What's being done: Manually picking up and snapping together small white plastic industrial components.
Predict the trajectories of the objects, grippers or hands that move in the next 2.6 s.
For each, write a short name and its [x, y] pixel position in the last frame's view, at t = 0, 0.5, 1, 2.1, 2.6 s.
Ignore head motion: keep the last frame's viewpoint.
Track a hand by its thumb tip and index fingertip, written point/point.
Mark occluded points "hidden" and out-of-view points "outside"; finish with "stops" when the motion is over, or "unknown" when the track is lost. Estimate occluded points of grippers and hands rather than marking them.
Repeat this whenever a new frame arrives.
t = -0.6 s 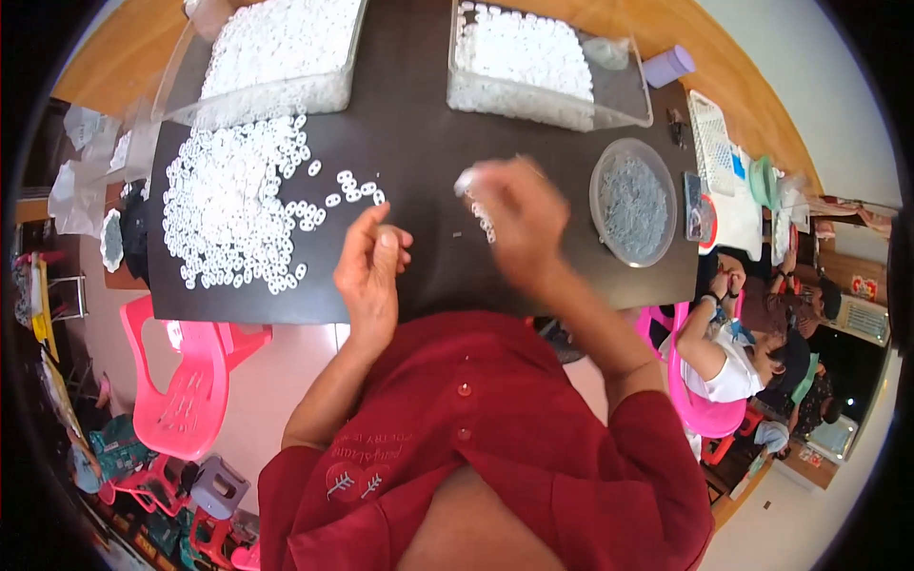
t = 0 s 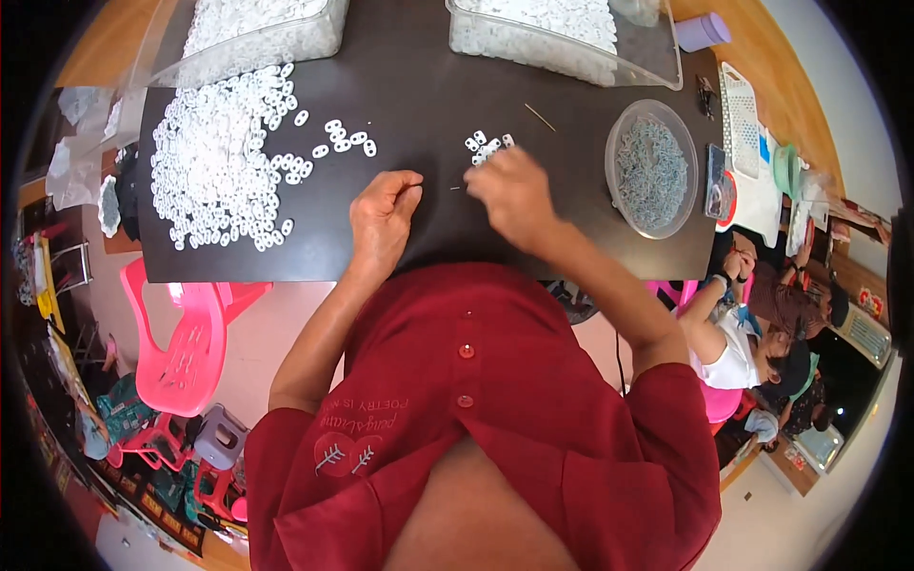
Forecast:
small metal pin: [456, 187] hidden hidden [446, 183] [428, 197]
left hand: [414, 188]/[415, 178] [423, 174]/[426, 162] [460, 151]/[472, 145] [424, 177]/[428, 181] [420, 192]/[423, 194]
right hand: [481, 185]/[474, 179] [463, 200]/[462, 196] [503, 200]/[507, 198] [452, 189]/[450, 176] [437, 198]/[432, 191]

